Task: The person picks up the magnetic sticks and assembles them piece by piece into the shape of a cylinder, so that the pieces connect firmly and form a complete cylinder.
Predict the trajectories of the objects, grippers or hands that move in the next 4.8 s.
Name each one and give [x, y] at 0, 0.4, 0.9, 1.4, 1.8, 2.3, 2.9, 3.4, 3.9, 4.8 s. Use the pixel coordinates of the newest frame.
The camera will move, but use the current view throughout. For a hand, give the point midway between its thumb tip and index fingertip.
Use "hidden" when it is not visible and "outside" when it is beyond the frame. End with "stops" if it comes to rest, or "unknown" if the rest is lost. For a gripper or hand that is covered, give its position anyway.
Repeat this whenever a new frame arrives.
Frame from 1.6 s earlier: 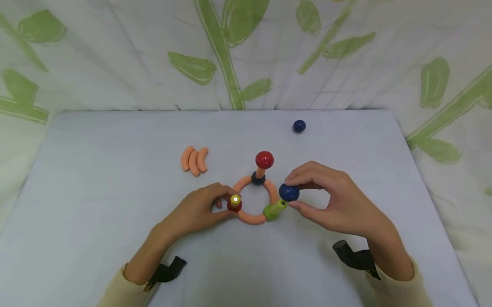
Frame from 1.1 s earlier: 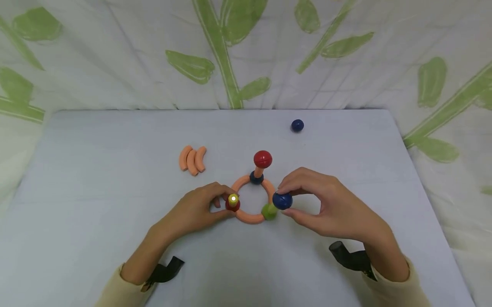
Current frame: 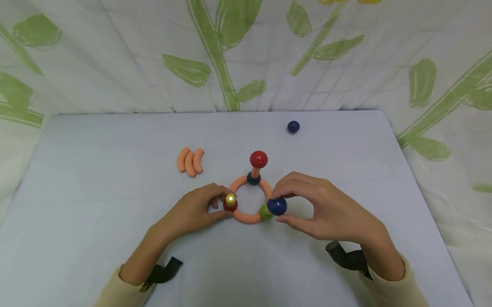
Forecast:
blue magnetic ball: [277, 206] [278, 206] [278, 206] [282, 201] [285, 197] [289, 188] stops
left hand: [229, 208] [229, 209] [230, 210] [231, 213] [236, 213] [242, 212] stops
right hand: [272, 214] [272, 215] [271, 215] [274, 211] [279, 206] [283, 196] [284, 197] [284, 198] [283, 197] [308, 147]

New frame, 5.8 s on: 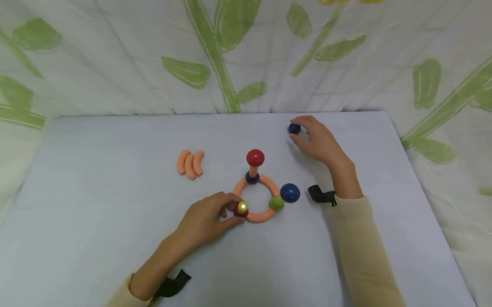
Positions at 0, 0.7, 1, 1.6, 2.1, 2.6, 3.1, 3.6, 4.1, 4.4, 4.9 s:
blue magnetic ball: [294, 129] [296, 133] [296, 134] [295, 133] [298, 137] [305, 141] [299, 149] [267, 179] [248, 197] [246, 202] [244, 203]
right hand: [288, 129] [292, 133] [292, 134] [291, 134] [293, 139] [302, 143] [294, 156] [263, 187] [243, 206] [241, 210] [239, 212]

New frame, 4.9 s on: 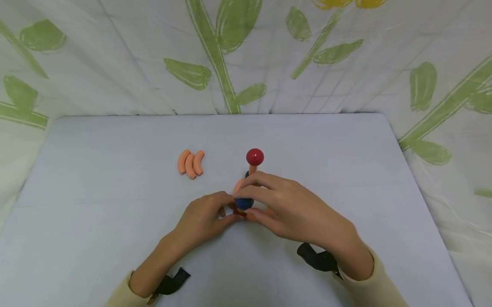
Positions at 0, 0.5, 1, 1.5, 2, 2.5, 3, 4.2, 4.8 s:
left hand: [239, 214] [239, 214] [239, 215] [240, 215] [239, 216] [239, 216] [238, 215] [233, 212] [229, 210]
right hand: [239, 210] [239, 212] [239, 211] [255, 207] [304, 187] [280, 205] [275, 206] [270, 208] [269, 202]

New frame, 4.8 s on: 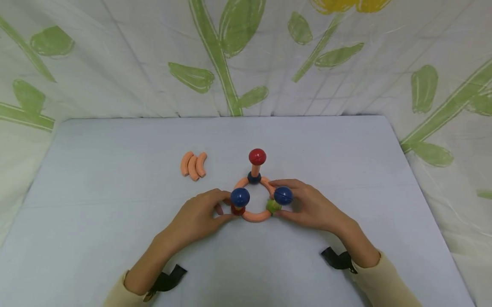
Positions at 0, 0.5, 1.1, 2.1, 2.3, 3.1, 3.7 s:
curved orange magnetic stick: [200, 165] [200, 165] [201, 163] [210, 166] [211, 167] [217, 167] [225, 160]
left hand: [231, 211] [206, 179] [198, 156] [212, 163] [213, 165] [220, 167] [226, 154]
right hand: [270, 204] [273, 201] [267, 180] [265, 186] stops

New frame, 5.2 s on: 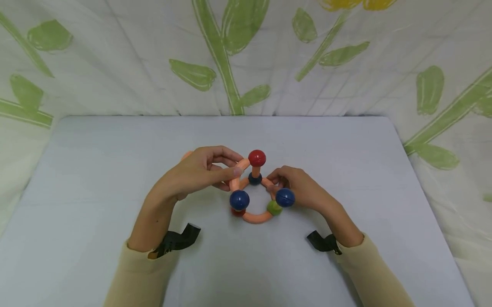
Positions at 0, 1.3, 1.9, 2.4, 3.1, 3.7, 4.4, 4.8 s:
orange magnetic ring assembly with upright posts: [255, 199] [255, 199] [254, 197] [254, 193] [252, 192] [250, 188] stops
blue magnetic ball: [285, 197] [285, 197] [286, 193] [284, 183] [280, 177] [277, 166] [270, 159] [271, 159]
blue magnetic ball: [239, 200] [239, 200] [242, 200] [245, 200] [245, 199] [254, 199] [258, 197] [258, 197]
curved orange magnetic stick: [236, 173] [236, 174] [235, 174] [235, 176] [231, 178] [232, 183] [233, 188] [232, 188]
left hand: [239, 168] [240, 168] [236, 167] [232, 170] [225, 176] [227, 184] [224, 189] [216, 189]
right hand: [265, 187] [274, 206] [269, 200] [271, 195] [271, 196] [268, 186] [265, 178] [265, 184]

